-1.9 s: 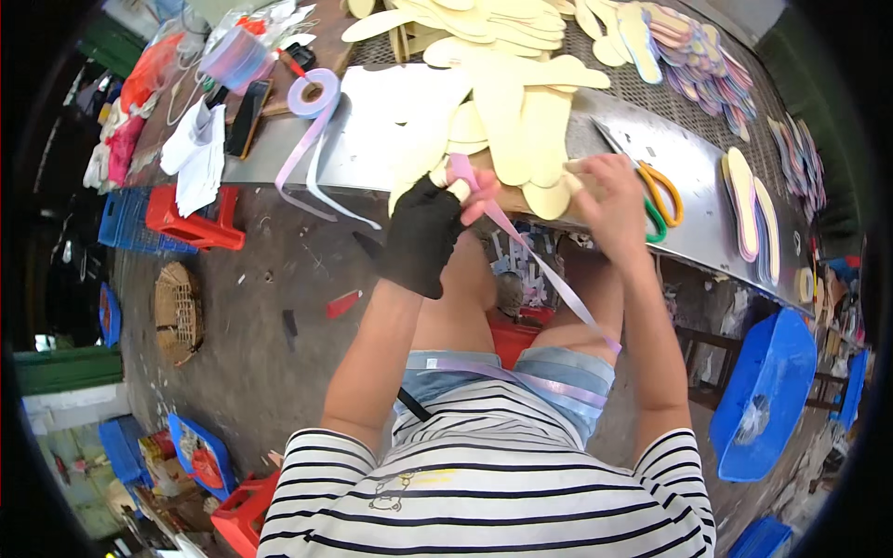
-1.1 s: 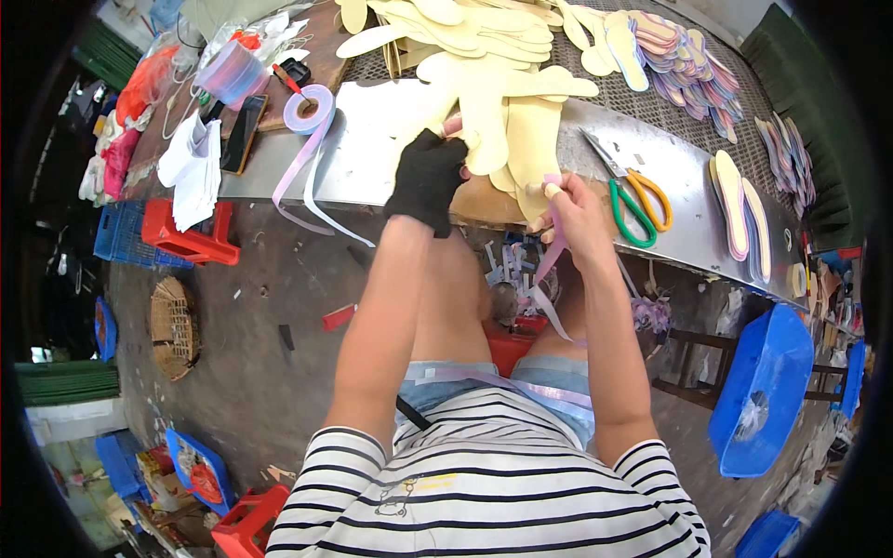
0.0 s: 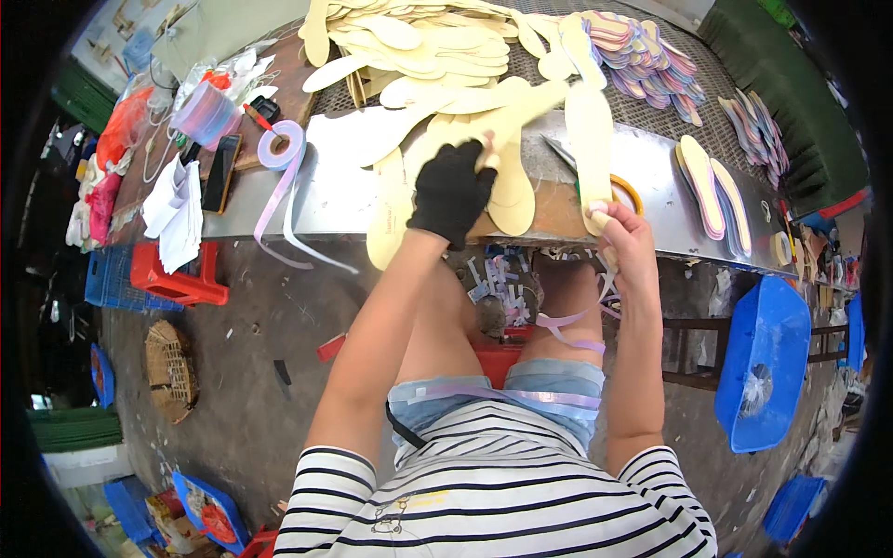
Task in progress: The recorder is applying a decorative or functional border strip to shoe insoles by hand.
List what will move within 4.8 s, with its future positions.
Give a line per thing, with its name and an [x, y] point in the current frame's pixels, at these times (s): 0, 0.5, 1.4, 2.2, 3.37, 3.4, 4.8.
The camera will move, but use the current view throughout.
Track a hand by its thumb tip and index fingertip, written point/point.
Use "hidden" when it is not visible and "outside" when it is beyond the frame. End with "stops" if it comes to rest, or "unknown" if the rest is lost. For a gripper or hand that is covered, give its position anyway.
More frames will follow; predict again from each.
pale yellow insole: [589, 146] [506, 215] [495, 242] [481, 226] [377, 159] [374, 161] [484, 207]
pale yellow insole: [513, 114] [511, 137] stops
lilac border strip: [579, 314] [561, 320] [556, 299] [533, 224] [433, 177] [435, 181] [520, 248]
left hand: [486, 169]/[483, 141] [500, 194]/[495, 165] [505, 247]/[495, 214] [495, 187]/[500, 163] [397, 145]/[410, 122] [392, 151]/[405, 127] [512, 251]/[509, 224]
right hand: [597, 220]/[591, 215] [560, 306]/[558, 293] [531, 227]/[532, 218] [544, 218]/[540, 215] [489, 208]/[479, 209] [488, 212]/[479, 215] [502, 225]/[506, 221]

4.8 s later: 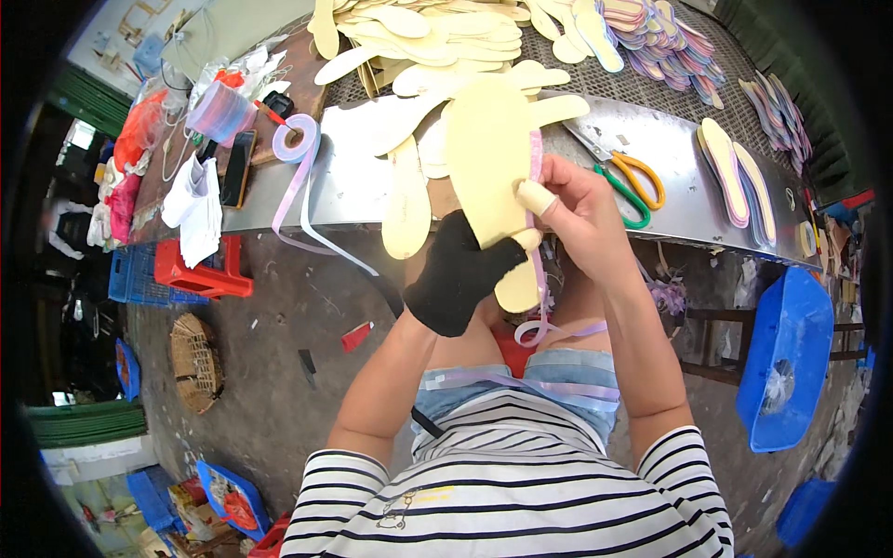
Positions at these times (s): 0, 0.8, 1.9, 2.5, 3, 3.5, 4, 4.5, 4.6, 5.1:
pale yellow insole: [500, 188] [480, 330] [490, 290] [475, 251] [441, 250] [455, 327] [459, 295] [470, 289] [477, 289] [485, 257]
lilac border strip: [537, 230] [552, 279] [492, 231] [482, 216] [486, 258] [506, 291] [498, 248] [493, 238] [504, 240] [548, 271]
scissors with green and orange handles: [614, 170] [614, 170] [614, 170] [614, 170] [614, 170] [619, 170] [590, 331] [539, 332] [540, 330] [608, 201]
left hand: [530, 233]/[526, 206] [503, 332]/[498, 321] [505, 249]/[501, 234] [502, 256]/[509, 224] [488, 271]/[494, 251] [440, 269]/[466, 276] [429, 244]/[454, 242] [439, 237]/[463, 232] [451, 237]/[475, 236] [493, 245]/[516, 247]
right hand: [518, 206]/[523, 203] [591, 251]/[585, 228] [523, 271]/[519, 262] [516, 256]/[517, 255] [522, 281]/[519, 276] [638, 188]/[647, 170] [574, 372]/[584, 322] [530, 368]/[552, 331] [529, 362]/[555, 328] [569, 249]/[574, 244]

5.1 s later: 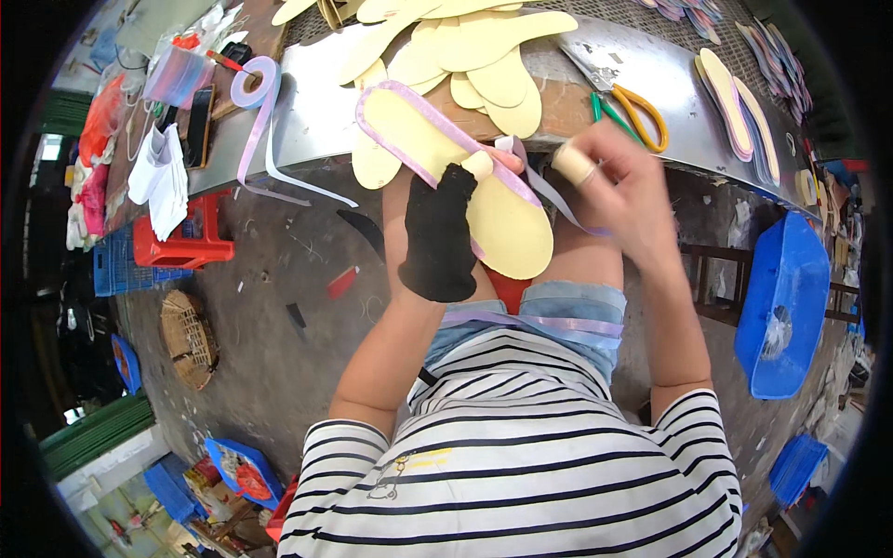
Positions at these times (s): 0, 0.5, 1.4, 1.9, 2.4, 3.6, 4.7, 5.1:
pale yellow insole: [467, 174] [480, 150] [510, 215] [497, 204] [509, 219] [484, 206] [532, 96] [720, 82]
lilac border strip: [544, 188] hidden hidden hidden [540, 187] [543, 231] [545, 217] [545, 211]
left hand: [476, 159]/[504, 162] [509, 150]/[511, 142] [492, 118]/[508, 129] [494, 106]/[499, 104] [459, 88]/[510, 113] [497, 156]/[522, 177] [530, 159]/[536, 156] [493, 161]/[510, 164]
right hand: [566, 165]/[571, 160] [533, 198]/[555, 207] [527, 156]/[545, 174] [516, 215]/[538, 219] [532, 240]/[533, 248] [560, 159]/[557, 140] [571, 194]/[563, 174] [737, 134]/[729, 126]

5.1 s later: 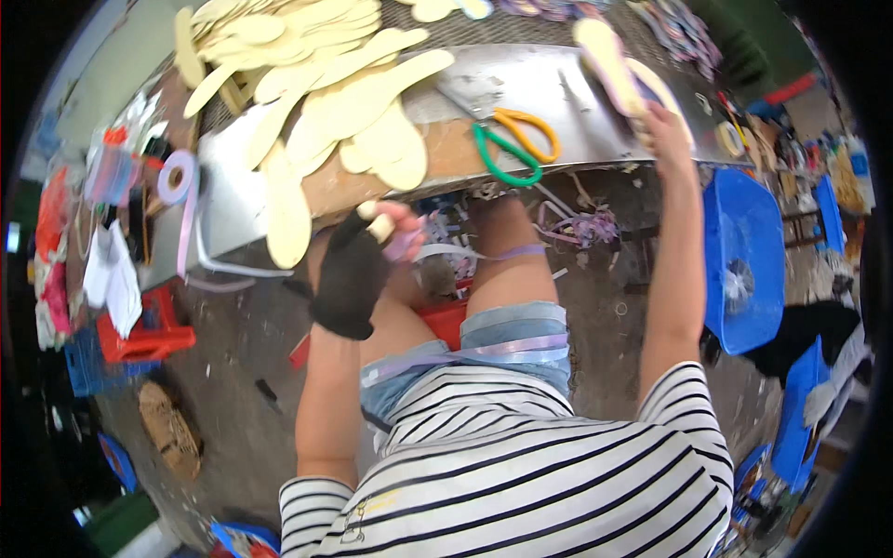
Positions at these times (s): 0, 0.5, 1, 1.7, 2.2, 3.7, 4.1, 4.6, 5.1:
pale yellow insole: [388, 88] [388, 88] [388, 88] [386, 80] [381, 79] [374, 208] [369, 204] [372, 215] [329, 213]
lilac border strip: [440, 251] [439, 235] [467, 199] [437, 209] [430, 211] [419, 186] [407, 184] [395, 180] [365, 187]
left hand: [380, 218]/[398, 217] [401, 209]/[426, 195] [427, 243]/[430, 240] [413, 73]/[400, 48] [406, 86]/[394, 67] [379, 215]/[357, 186] [379, 217]/[359, 187] [377, 198]/[364, 168] [316, 181]/[311, 149]
right hand: [637, 112]/[628, 108] [450, 224]/[441, 204] [481, 136]/[464, 138] [409, 164]/[407, 167] [405, 163]/[410, 169] [422, 186]/[409, 174] [411, 185]/[399, 168] [401, 194]/[412, 184] [403, 196]/[403, 187]

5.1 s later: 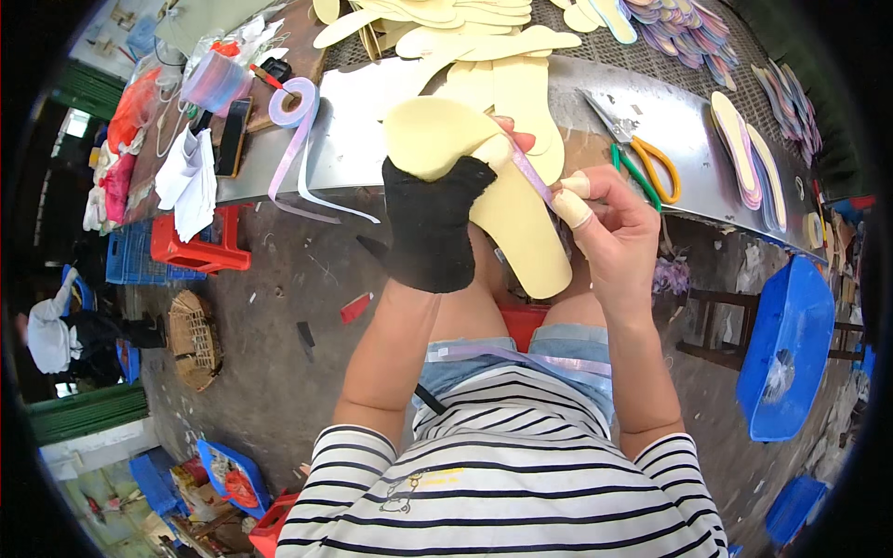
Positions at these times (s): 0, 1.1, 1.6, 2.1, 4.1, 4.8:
pale yellow insole: [488, 188] [401, 152] [412, 150] [428, 151] [499, 249] [486, 211]
lilac border strip: [533, 177] [483, 187] [493, 194] [494, 177] [494, 183] [486, 151]
left hand: [494, 154]/[491, 121] [430, 131]/[451, 122] [477, 141]/[466, 127] [484, 151]/[474, 140] [521, 221]/[515, 191] [506, 206]/[512, 168]
right hand: [562, 198]/[562, 189] [519, 210]/[515, 208] [520, 230]/[522, 233] [503, 223]/[509, 236] [532, 252]/[536, 244] [512, 206]/[508, 204]

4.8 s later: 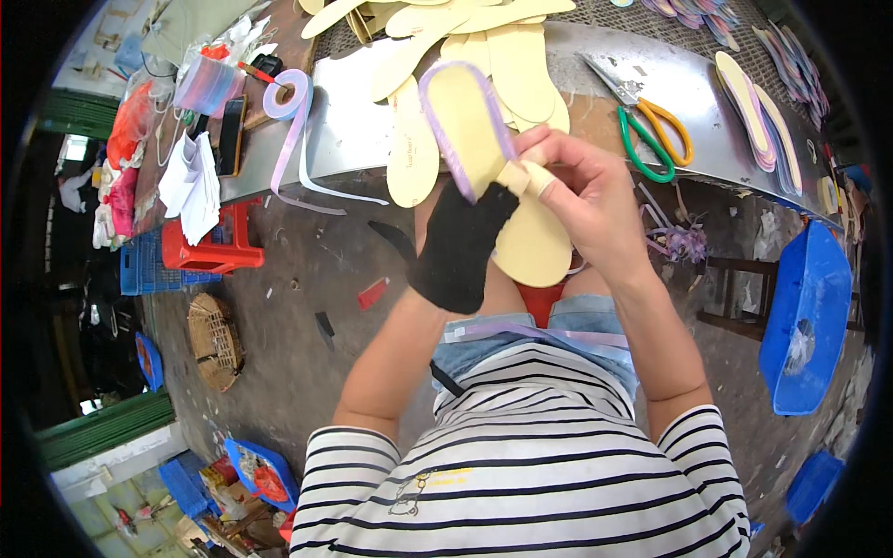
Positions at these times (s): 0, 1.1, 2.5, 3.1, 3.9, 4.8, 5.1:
pale yellow insole: [497, 174] [476, 237] [500, 176] [566, 196] [567, 220] [569, 234] [553, 216]
lilac border strip: [491, 112] [486, 205] [509, 152] [587, 163] [586, 220] [592, 231] [576, 203]
scissors with green and orange handles: [640, 119] [648, 119] [654, 139] [653, 116] stops
left hand: [518, 167]/[520, 128] [461, 180]/[491, 183] [509, 156]/[522, 153] [590, 212]/[580, 199] [560, 132]/[564, 129] [571, 161]/[578, 168] [554, 141]/[566, 145]
right hand: [524, 168]/[519, 166] [673, 135]/[677, 118] [654, 161]/[681, 161] [623, 144]/[618, 140] [575, 189]/[583, 194] [604, 146]/[597, 164] [583, 171]/[584, 180]

